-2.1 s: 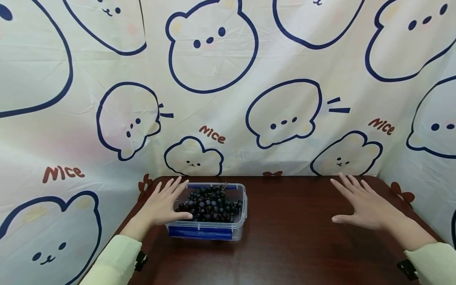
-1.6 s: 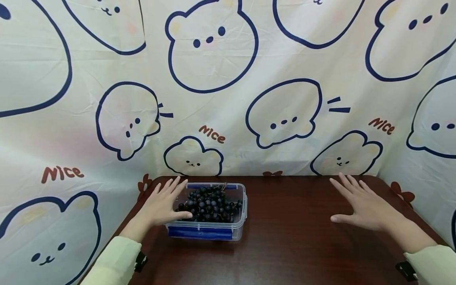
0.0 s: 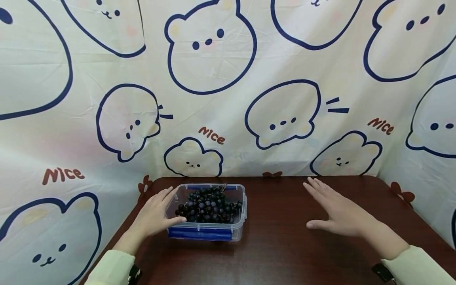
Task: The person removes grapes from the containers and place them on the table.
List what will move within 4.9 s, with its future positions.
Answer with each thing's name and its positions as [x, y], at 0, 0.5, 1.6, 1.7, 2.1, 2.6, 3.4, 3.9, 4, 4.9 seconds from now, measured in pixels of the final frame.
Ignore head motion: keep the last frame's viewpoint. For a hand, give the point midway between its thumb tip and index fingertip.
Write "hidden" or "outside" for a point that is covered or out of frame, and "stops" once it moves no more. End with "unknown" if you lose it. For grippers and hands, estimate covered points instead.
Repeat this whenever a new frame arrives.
right hand: [300, 203] [289, 204] unknown

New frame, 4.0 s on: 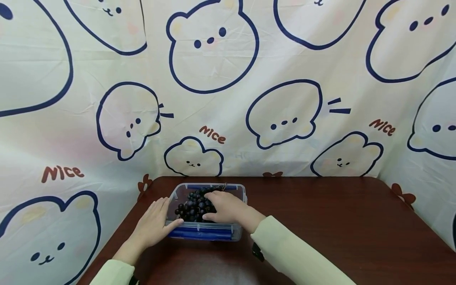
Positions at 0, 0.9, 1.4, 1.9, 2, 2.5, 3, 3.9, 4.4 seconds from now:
right hand: [199, 206] [194, 207] [195, 206] [194, 205] [195, 205] [196, 207] [197, 208] [196, 198] [199, 196]

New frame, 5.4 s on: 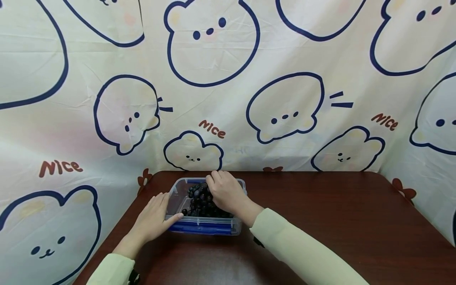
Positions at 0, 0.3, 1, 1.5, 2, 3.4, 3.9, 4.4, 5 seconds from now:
purple-black grape bunch: [206, 194] [208, 193] [211, 191] [213, 189] [217, 186] [233, 161] [249, 152] [269, 149] [282, 155]
right hand: [207, 182] [209, 181] [211, 176] [211, 175] [214, 173] [234, 148] [251, 139] [272, 137] [287, 144]

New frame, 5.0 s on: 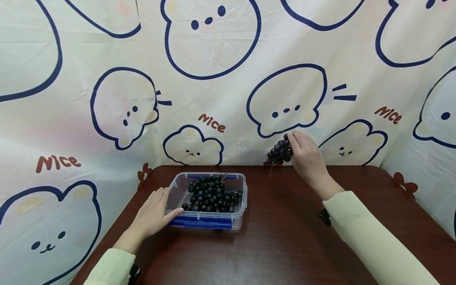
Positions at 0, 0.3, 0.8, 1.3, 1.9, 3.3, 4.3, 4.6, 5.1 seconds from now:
purple-black grape bunch: [284, 150] [287, 154] [284, 161] [278, 166] [277, 172] [283, 180] [285, 181] stops
right hand: [288, 139] [290, 144] [285, 151] [281, 157] [279, 167] [286, 174] [288, 178] stops

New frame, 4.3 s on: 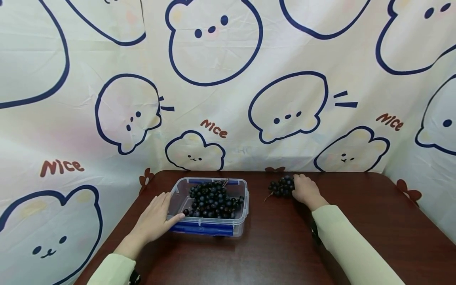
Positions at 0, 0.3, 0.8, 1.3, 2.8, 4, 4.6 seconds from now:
right hand: [290, 183] [289, 183] [289, 183] [289, 180] [242, 176] [207, 188] [202, 189]

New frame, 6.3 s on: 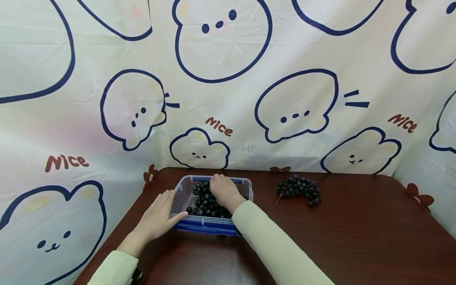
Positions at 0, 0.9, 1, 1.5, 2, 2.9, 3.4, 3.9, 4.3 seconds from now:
greenish-black grape bunch: [207, 189] [208, 189] [207, 189] [208, 189] [208, 187] [211, 185] [214, 183] [219, 182] [226, 180]
right hand: [211, 190] [211, 190] [211, 190] [212, 191] [213, 185] [211, 178] [214, 176] [220, 176] [226, 172]

